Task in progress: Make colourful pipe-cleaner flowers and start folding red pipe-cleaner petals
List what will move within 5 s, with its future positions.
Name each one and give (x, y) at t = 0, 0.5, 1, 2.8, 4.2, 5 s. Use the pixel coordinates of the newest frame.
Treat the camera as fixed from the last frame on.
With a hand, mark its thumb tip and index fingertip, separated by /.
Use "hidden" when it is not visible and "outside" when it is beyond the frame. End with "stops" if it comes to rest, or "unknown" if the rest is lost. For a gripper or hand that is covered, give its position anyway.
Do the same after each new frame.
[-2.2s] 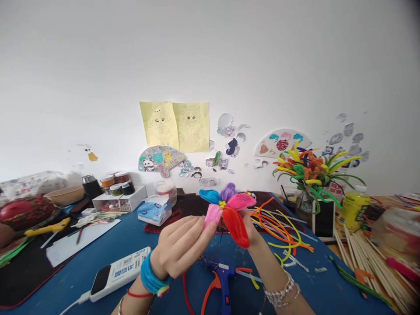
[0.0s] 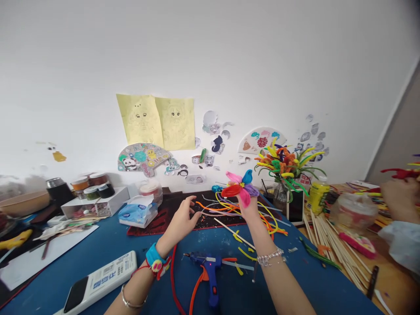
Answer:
multicoloured pipe-cleaner flower: (241, 186) (419, 148) hidden (309, 174) stops
red pipe cleaner: (173, 276) (173, 276) (173, 276) (173, 276) (173, 276) (173, 294)
left hand: (198, 212)/(197, 198) (197, 209)/(199, 203) (201, 213)/(203, 214) unknown
right hand: (235, 186)/(235, 185) (372, 156)/(404, 145) unknown

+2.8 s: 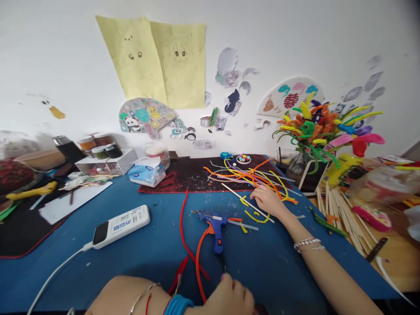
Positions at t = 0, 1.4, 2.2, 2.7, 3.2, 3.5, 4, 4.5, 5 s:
red pipe cleaner: (178, 276) (178, 276) (178, 276) (178, 276) outside (141, 305) (205, 216) (212, 177) (219, 177)
red pipe cleaner: (182, 238) (182, 238) (183, 242) (175, 235) (161, 229) (151, 225) (147, 203) stops
right hand: (258, 197)/(252, 201) (258, 195)/(250, 197) (259, 194)/(254, 194) (258, 192)/(253, 191) (155, 311)/(158, 307) (159, 287)/(163, 285) (224, 201)/(216, 207) (219, 184)/(217, 193) (245, 168)/(236, 184)

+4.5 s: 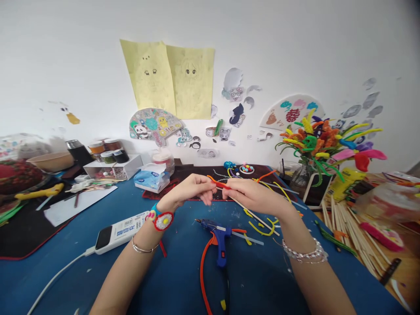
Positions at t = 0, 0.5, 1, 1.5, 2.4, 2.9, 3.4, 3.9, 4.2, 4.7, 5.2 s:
red pipe cleaner: (221, 185) (228, 185) (222, 183) (215, 182) (219, 182) (242, 180) (218, 170) (216, 173) (216, 176) (210, 175) (200, 174)
left hand: (218, 186)/(217, 193) (191, 166)/(189, 168) (220, 178)/(217, 173) (211, 170)/(210, 170) (207, 166)/(207, 170) (222, 189)/(223, 185) (211, 169)/(214, 176) (211, 169)/(214, 179) (210, 168)/(216, 174) (198, 162)/(204, 167) (186, 157)/(192, 160)
right hand: (226, 192)/(224, 200) (254, 177)/(244, 192) (230, 180)/(221, 168) (228, 177)/(217, 168) (224, 183)/(215, 172) (254, 162)/(247, 153) (230, 174)/(222, 168) (226, 176)/(218, 171) (224, 178)/(216, 173) (223, 178)/(218, 186) (217, 186)/(214, 194)

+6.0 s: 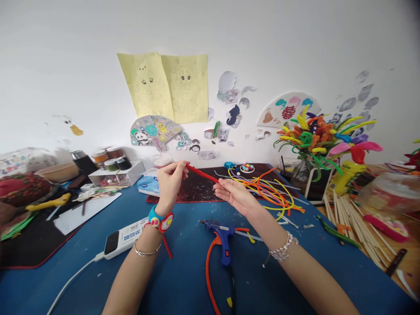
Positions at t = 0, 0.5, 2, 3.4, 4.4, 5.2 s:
red pipe cleaner: (201, 173) (195, 181) (199, 180) (217, 179) (221, 193) (219, 212)
left hand: (185, 162)/(191, 165) (180, 160)/(186, 163) (183, 162)/(188, 163) (204, 168)/(205, 174) (207, 196)/(207, 198) (226, 208)/(229, 214)
right hand: (219, 180)/(220, 183) (207, 197)/(209, 198) (214, 196)/(216, 196) (234, 186)/(234, 188) (236, 189)/(234, 185) (223, 197)/(220, 197)

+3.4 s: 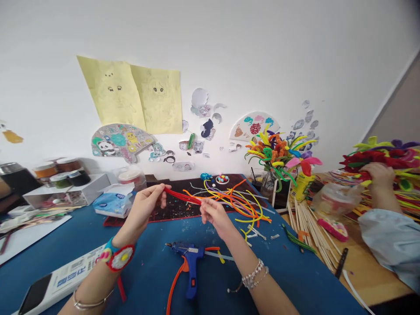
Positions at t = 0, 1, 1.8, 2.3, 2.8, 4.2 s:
red pipe cleaner: (183, 197) (187, 212) (184, 235) (188, 234) (190, 229) (191, 234)
left hand: (167, 186)/(170, 192) (171, 217)/(173, 218) (190, 230)/(196, 236) (194, 241)/(196, 237) (190, 243)/(195, 237) (190, 231)/(191, 237)
right hand: (201, 204)/(201, 206) (203, 207)/(202, 203) (189, 217)/(188, 216) (191, 216)/(190, 212) (195, 216)/(192, 207) (196, 212)/(194, 206)

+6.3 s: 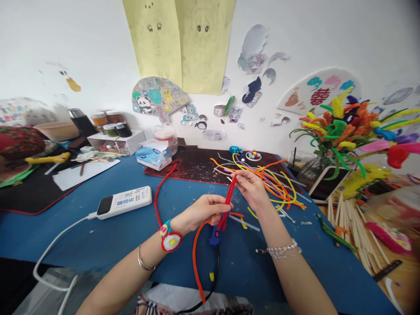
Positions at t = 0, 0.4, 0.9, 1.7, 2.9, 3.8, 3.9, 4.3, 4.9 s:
red pipe cleaner: (228, 201) (232, 205) (230, 204) (227, 203) (231, 207) (228, 204) (228, 204) (227, 199) (214, 196)
left hand: (233, 206)/(232, 211) (239, 217)/(231, 224) (234, 205)/(238, 217) (234, 203)/(232, 214) (230, 222)/(239, 226) (235, 208)/(239, 208) (236, 209)/(238, 204) (231, 200)/(234, 206) (217, 186)/(217, 191)
right hand: (237, 177)/(237, 173) (238, 178)/(238, 175) (238, 178)/(238, 175) (230, 185)/(224, 178) (229, 178)/(224, 180) (231, 180)/(226, 175) (230, 181)/(226, 172) (231, 179)/(225, 173) (216, 198)/(214, 201)

